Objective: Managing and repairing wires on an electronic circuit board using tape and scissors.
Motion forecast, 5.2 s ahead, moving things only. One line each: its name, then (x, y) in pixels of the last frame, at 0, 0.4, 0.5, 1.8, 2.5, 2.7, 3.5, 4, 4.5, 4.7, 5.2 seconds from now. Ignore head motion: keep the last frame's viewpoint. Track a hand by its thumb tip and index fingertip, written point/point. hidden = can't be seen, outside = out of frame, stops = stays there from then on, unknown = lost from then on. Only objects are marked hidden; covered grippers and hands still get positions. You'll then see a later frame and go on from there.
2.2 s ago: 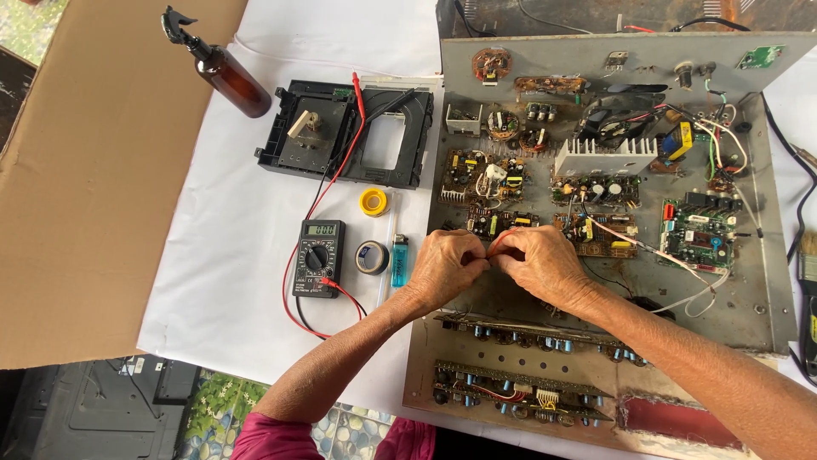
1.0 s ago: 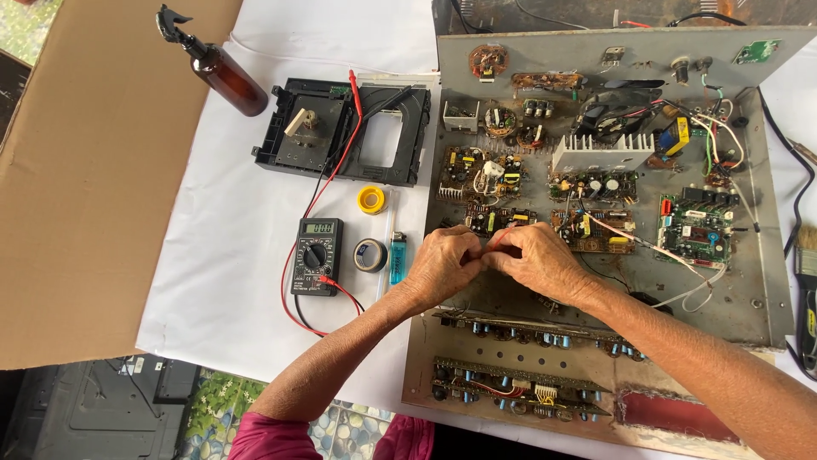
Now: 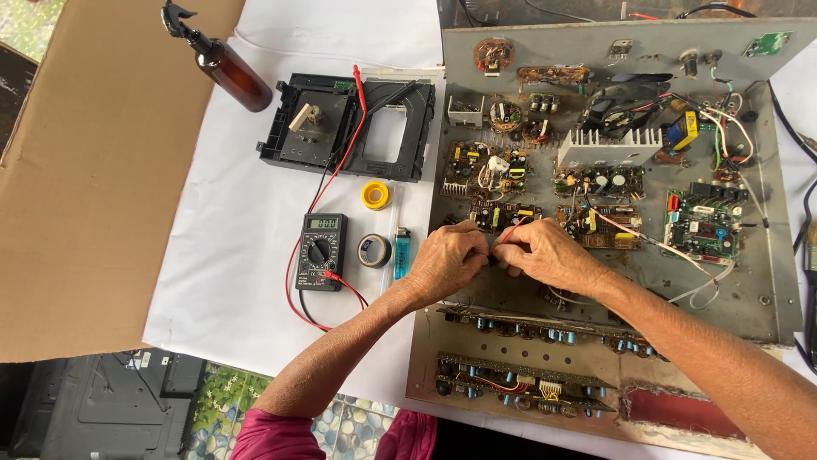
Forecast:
thin red and black wires: (507, 234) (504, 239) (504, 239) (500, 257) (501, 250) (503, 246) (501, 247) (503, 248) (505, 271) (508, 276) hidden
right hand: (498, 252)/(497, 263) (503, 260)/(496, 256) (499, 260)/(496, 254) (501, 257)/(504, 253) (498, 253)/(495, 251) (501, 252)/(497, 250) (500, 248)/(502, 247) (499, 253)/(499, 250) (490, 245)/(502, 247) (490, 248)/(502, 249) (491, 254)/(506, 255)

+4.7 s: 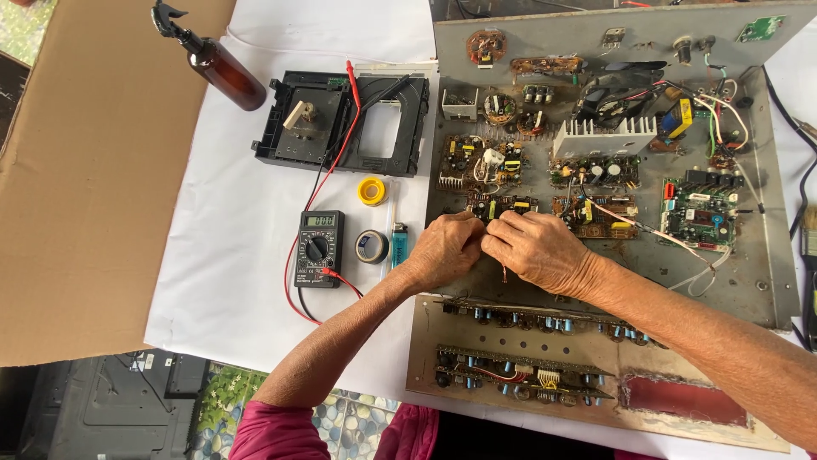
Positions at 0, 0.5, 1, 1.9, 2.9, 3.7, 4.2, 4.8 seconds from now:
thin red and black wires: (503, 270) hidden hidden (493, 243) (490, 251) stops
right hand: (484, 242)/(497, 242) (486, 247)/(501, 249) (488, 240)/(498, 245) (500, 231)/(508, 232) (494, 247)/(503, 243) (495, 250)/(504, 242) (500, 244)/(505, 239) (497, 240)/(507, 242)

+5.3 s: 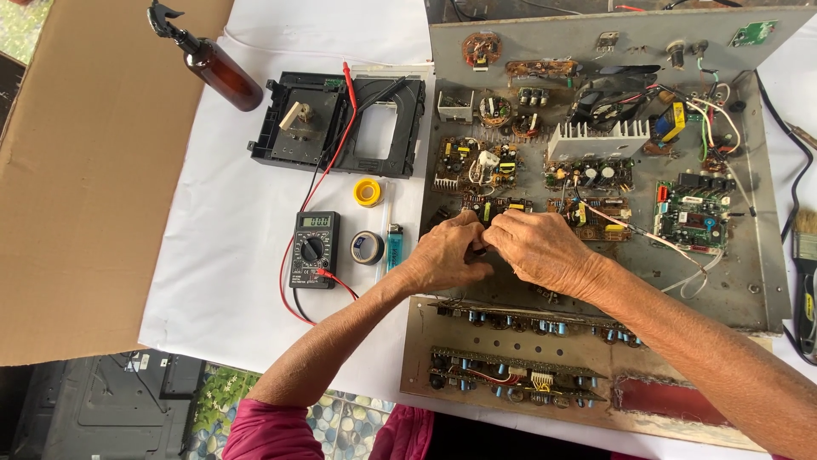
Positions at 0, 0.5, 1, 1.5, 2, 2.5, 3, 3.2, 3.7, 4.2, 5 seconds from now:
left hand: (486, 266)/(477, 250) (484, 252)/(480, 255) (482, 246)/(480, 254) (478, 249)/(475, 250) stops
right hand: (498, 239)/(503, 239) (499, 243)/(504, 241) (495, 244)/(500, 244) (495, 244)/(500, 245) (496, 245)/(501, 243) (492, 242)/(502, 244) (488, 248)/(496, 248) (494, 244)/(501, 252) (472, 255)/(486, 252) (488, 244)/(497, 246) (490, 247)/(491, 255)

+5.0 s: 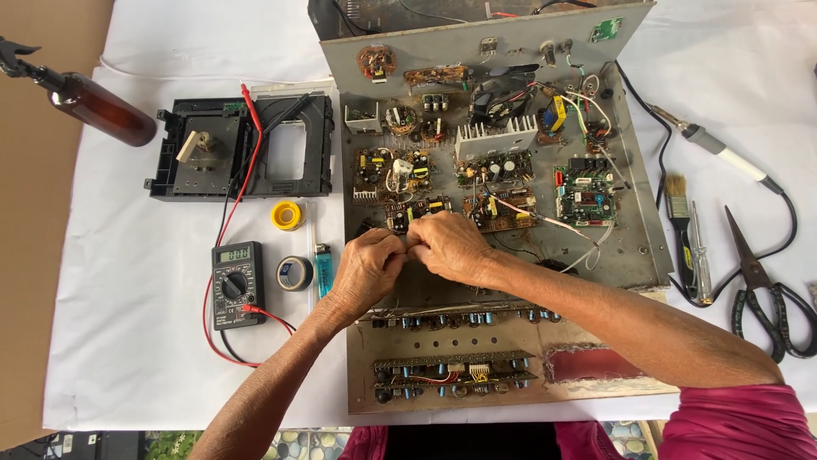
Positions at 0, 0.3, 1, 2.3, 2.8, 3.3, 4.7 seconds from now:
thin red and black wires: (412, 248) (423, 237) (419, 235) (422, 231) (422, 223) (421, 230) (404, 239)
left hand: (401, 255)/(398, 260) (403, 253)/(405, 254) (402, 256)/(408, 254) (409, 248)/(407, 251) (406, 254)/(401, 252) (409, 255)/(404, 254) (343, 329)/(332, 301)
right hand: (415, 247)/(418, 255) (426, 242)/(423, 244) (416, 240)/(412, 241) (410, 238)/(412, 237) (410, 229)/(412, 228) (409, 233)/(409, 232) (590, 299)/(605, 277)

